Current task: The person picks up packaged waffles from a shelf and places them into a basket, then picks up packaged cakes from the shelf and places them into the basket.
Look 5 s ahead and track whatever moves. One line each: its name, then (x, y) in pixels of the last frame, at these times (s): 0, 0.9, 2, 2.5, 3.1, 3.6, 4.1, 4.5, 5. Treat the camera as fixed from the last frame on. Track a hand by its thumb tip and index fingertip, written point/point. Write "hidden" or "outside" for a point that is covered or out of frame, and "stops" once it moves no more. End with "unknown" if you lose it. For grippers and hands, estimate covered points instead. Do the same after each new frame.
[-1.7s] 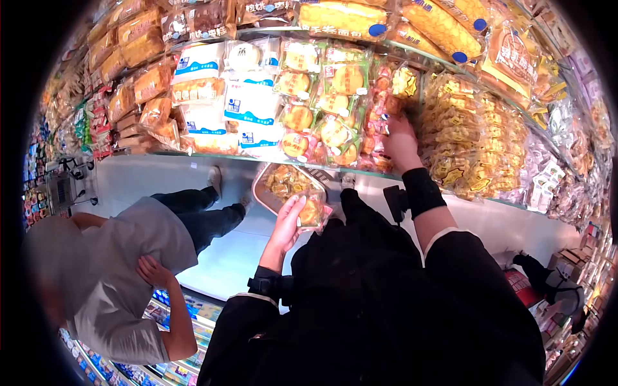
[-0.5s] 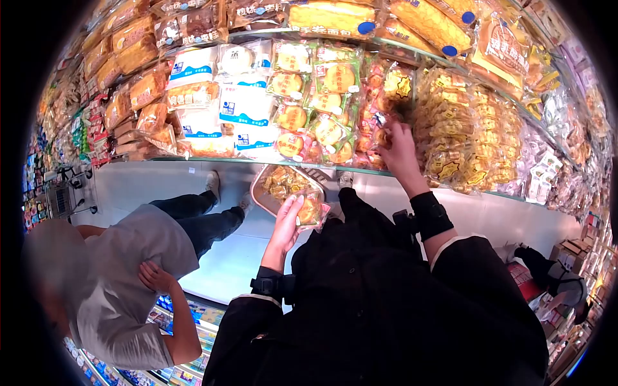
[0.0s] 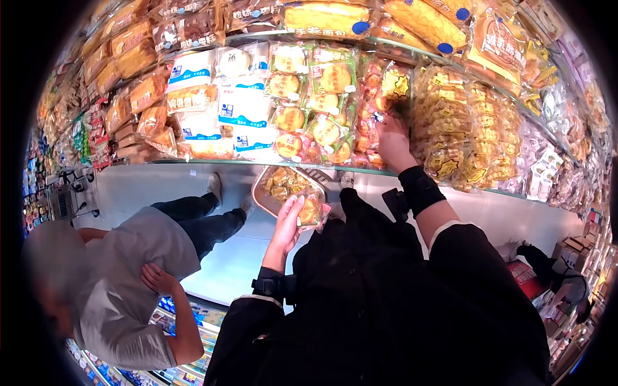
small round cake in clear wrapper: (308, 211) (304, 211) (336, 201) (309, 219) (338, 203) (335, 173) (336, 174) (363, 193) (266, 229)
small round cake in pink-trimmed wrapper: hidden hidden (350, 200) (324, 219) (354, 205) (362, 198) (370, 191) (377, 184) (276, 221)
waffle in clear packet with yellow label: (395, 84) (395, 84) (398, 85) (395, 82) (523, 214) (514, 177) (515, 181) hidden hidden
left hand: (301, 195)/(309, 191) (295, 196)/(299, 190) (330, 184)/(348, 178) (297, 204)/(316, 195) (331, 188)/(343, 184) (327, 156)/(332, 155) (327, 154)/(337, 155) (360, 175)/(366, 166) (256, 218)/(272, 207)
right hand: (381, 136)/(381, 129) (387, 120)/(392, 104) (381, 122)/(391, 106) (386, 83)/(408, 73) (538, 215)/(532, 201) (522, 178)/(518, 174) (522, 189)/(520, 189) (438, 196)/(438, 160) (375, 146)/(371, 131)

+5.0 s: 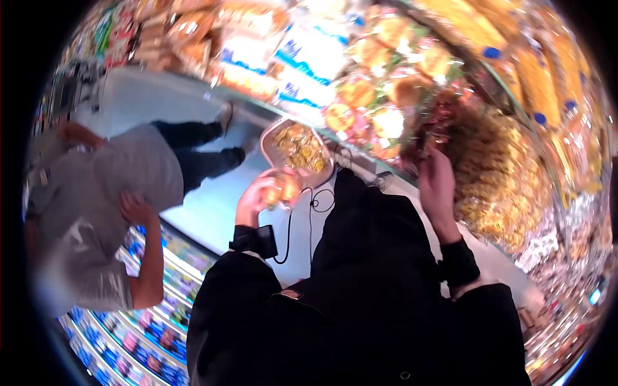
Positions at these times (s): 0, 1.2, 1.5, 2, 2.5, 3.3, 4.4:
small round cake in clear wrapper: (275, 192) (306, 236) (311, 259) (373, 289) (465, 261) (330, 177) (330, 160)
small round cake in pink-trimmed wrapper: (289, 188) (313, 235) (320, 258) (392, 293) (482, 260) (349, 178) (348, 171)
small round cake in green-trimmed wrapper: hidden (342, 169) (340, 225) (406, 228) (496, 176) (460, 195) (379, 145)
left hand: (269, 178)/(289, 170) (299, 237)/(313, 226) (306, 258)/(323, 248) (381, 289)/(405, 268) (472, 258)/(491, 225) (336, 167)/(349, 144) (324, 132)/(359, 139)
right hand: (426, 160)/(430, 144) (340, 171)/(339, 163) (343, 230)/(341, 215) (411, 232)/(414, 200) (514, 170)/(499, 153) (477, 184)/(480, 167) (435, 152)/(462, 143)

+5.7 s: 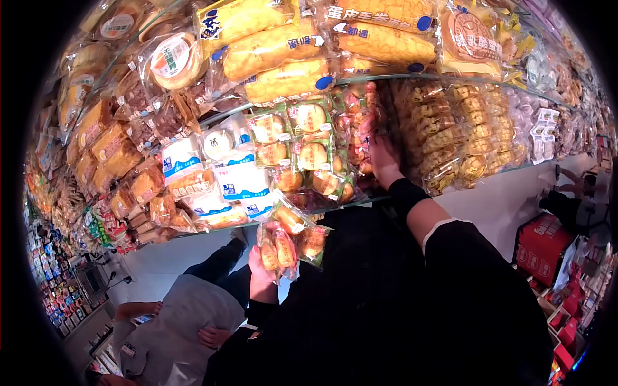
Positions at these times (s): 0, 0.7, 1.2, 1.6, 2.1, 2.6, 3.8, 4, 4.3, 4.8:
small round cake in green-trimmed wrapper: (313, 242) (307, 240) (311, 238) (311, 240) (305, 239) (308, 237) (303, 238) stops
right hand: (373, 150)/(372, 134) (373, 126)/(380, 119) (370, 132)/(377, 126) (374, 119)/(375, 109) (375, 114)/(369, 97) (363, 141)/(369, 124) (371, 124)/(366, 113) (374, 128)/(370, 118) (369, 136)/(371, 116) (365, 140)/(369, 120)

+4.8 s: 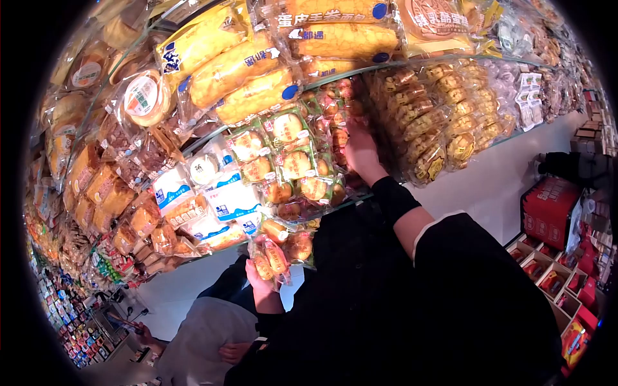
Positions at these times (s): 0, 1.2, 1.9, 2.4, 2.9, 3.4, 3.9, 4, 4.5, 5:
small round cake in clear wrapper: (263, 263) (323, 252) (281, 273) (276, 272) (278, 278) (280, 281) (312, 253) (314, 249) (311, 257) (299, 263)
small round cake in pink-trimmed wrapper: (277, 258) (340, 243) (294, 265) (288, 264) (292, 271) (294, 273) (329, 247) (332, 243) (327, 249) (313, 254)
small round cake in green-trimmed wrapper: (274, 230) (337, 209) (358, 180) (360, 169) (353, 162) (349, 160) hidden hidden hidden hidden
small round cake in green-trimmed wrapper: (299, 247) (361, 232) (312, 251) (305, 248) (307, 255) (310, 258) (346, 236) (350, 223) (375, 177) (370, 172)
left hand: (242, 260)/(258, 233) (304, 247)/(324, 217) (260, 270)/(275, 240) (254, 270)/(272, 239) (261, 279)/(277, 247) (263, 281)/(278, 249) (297, 247)/(319, 215) (300, 242)/(321, 211) (298, 249)/(313, 219) (283, 257)/(298, 227)
right hand: (348, 139)/(349, 118) (406, 204)/(390, 198) (368, 180)/(365, 176) (359, 187)/(354, 180) (350, 167)/(349, 157) (345, 168)/(342, 162) (343, 219)/(337, 209) (352, 215)/(342, 208) (383, 176)/(377, 174) (368, 173)/(370, 164)

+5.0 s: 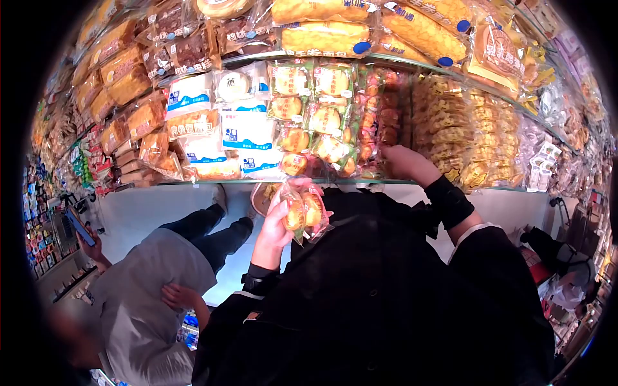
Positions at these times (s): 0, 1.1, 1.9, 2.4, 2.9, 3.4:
small round cake in clear wrapper: (295, 213) (305, 195) (243, 92) (264, 79) (288, 76) (288, 81)
small round cake in pink-trimmed wrapper: (313, 209) (325, 188) (313, 79) (332, 78) stops
left hand: (283, 200)/(306, 178) (296, 176)/(301, 158) (252, 77)/(249, 86) (263, 71)/(240, 70) (286, 78)/(263, 85) (284, 80)/(279, 62)
right hand: (382, 161)/(387, 155) (387, 170)/(379, 163) (333, 84)/(335, 74) (348, 82)/(358, 68) (345, 90)/(358, 64) (342, 94)/(344, 69)

